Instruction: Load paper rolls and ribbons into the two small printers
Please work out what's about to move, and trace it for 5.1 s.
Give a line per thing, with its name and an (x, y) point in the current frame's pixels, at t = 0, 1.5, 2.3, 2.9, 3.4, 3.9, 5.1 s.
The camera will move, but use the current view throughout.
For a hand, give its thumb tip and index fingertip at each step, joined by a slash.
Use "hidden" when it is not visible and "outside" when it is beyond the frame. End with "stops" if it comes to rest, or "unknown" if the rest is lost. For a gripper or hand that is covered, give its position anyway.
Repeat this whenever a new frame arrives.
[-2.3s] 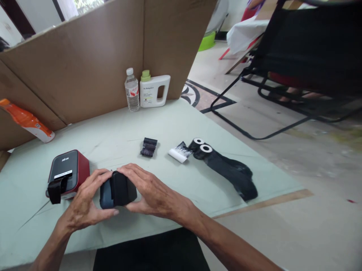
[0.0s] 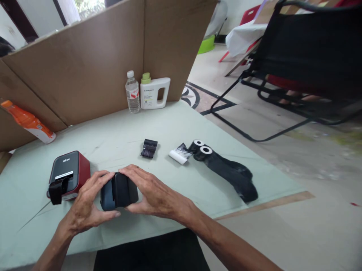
small dark blue printer: (119, 191) (118, 193) (112, 197) (112, 194) (112, 194) (113, 194) (122, 185)
left hand: (115, 209)/(115, 175) (112, 210)/(108, 173) (109, 213)/(106, 176) (116, 215)/(111, 174) (117, 215)/(112, 175) (115, 215)/(112, 176) (126, 212)/(122, 166)
right hand: (130, 202)/(115, 175) (128, 207)/(112, 179) (121, 212)/(108, 180) (119, 210)/(107, 174) (120, 208)/(108, 175) (122, 207)/(105, 177) (128, 198)/(116, 171)

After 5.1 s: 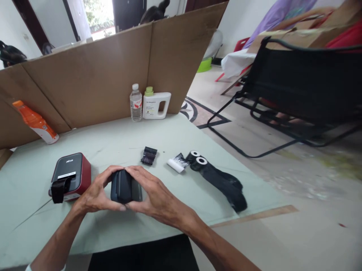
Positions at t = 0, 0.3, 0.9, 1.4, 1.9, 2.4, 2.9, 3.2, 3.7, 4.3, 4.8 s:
small dark blue printer: (124, 187) (130, 178) (121, 174) (121, 173) (125, 173) (127, 176) stops
left hand: (127, 212)/(125, 169) (129, 199)/(129, 161) (117, 186)/(118, 163) (116, 177)/(117, 165) (123, 180)/(121, 160) (123, 176)/(121, 160) (122, 173)/(120, 159) (122, 173)/(121, 159) (122, 172)/(123, 160) stops
right hand: (129, 200)/(120, 172) (132, 190)/(127, 166) (120, 185)/(120, 159) (122, 184)/(121, 163) (122, 187)/(127, 163) (125, 191)/(130, 164) (126, 190)/(130, 165) (126, 189)/(130, 165) (132, 177)/(130, 163) stops

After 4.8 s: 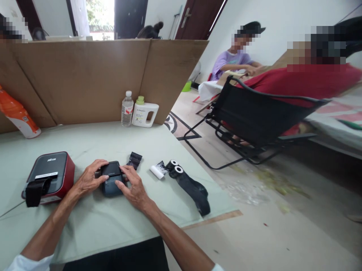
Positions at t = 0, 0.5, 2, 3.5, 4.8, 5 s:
white paper roll with black-printed end: (158, 171) (158, 171) (158, 171) (154, 169) (148, 177) (148, 178)
left hand: (107, 176)/(110, 165) (107, 174)/(109, 165) (105, 160)/(107, 158) (107, 175)/(109, 164) stops
right hand: (117, 181)/(117, 166) (117, 181)/(116, 166) (115, 182)/(117, 164) (156, 175)/(152, 172) stops

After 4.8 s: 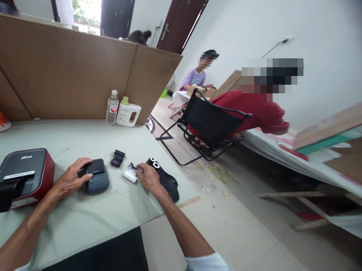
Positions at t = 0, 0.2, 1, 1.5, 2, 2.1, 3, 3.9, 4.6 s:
white paper roll with black-printed end: (131, 174) (131, 174) (130, 178) (124, 178) (95, 173) (94, 174) (94, 175) (92, 172) (91, 174)
left hand: (91, 173)/(94, 162) (91, 174)/(94, 162) (92, 173)/(95, 163) (91, 163)/(95, 157) (91, 161)/(95, 158) (91, 161)/(95, 157) (91, 163)/(95, 158) (90, 159)/(95, 158) (90, 157)/(93, 164)
right hand: (137, 171)/(136, 169) (137, 169)/(136, 170) (129, 181)/(136, 182) (124, 178)/(123, 178) (107, 172)/(95, 172) (106, 172)/(94, 173) (99, 182)/(95, 178) (95, 174)/(95, 173) (96, 171)/(96, 175)

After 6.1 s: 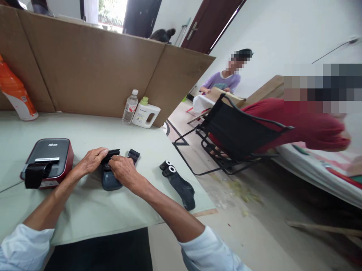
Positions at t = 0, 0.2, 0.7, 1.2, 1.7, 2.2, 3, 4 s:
left hand: (109, 150)/(109, 157) (109, 151)/(110, 157) (109, 151)/(110, 156) (109, 151)/(111, 156) (109, 152)/(111, 155) (109, 153)/(111, 153) (109, 158)/(111, 153) (108, 169)/(112, 159)
right hand: (112, 165)/(111, 169) (112, 166)/(110, 167) (113, 167)/(112, 171) (110, 167)/(109, 168) (112, 171)/(111, 173) (114, 171)/(111, 173) (115, 178)/(109, 180) (115, 180)/(110, 180)

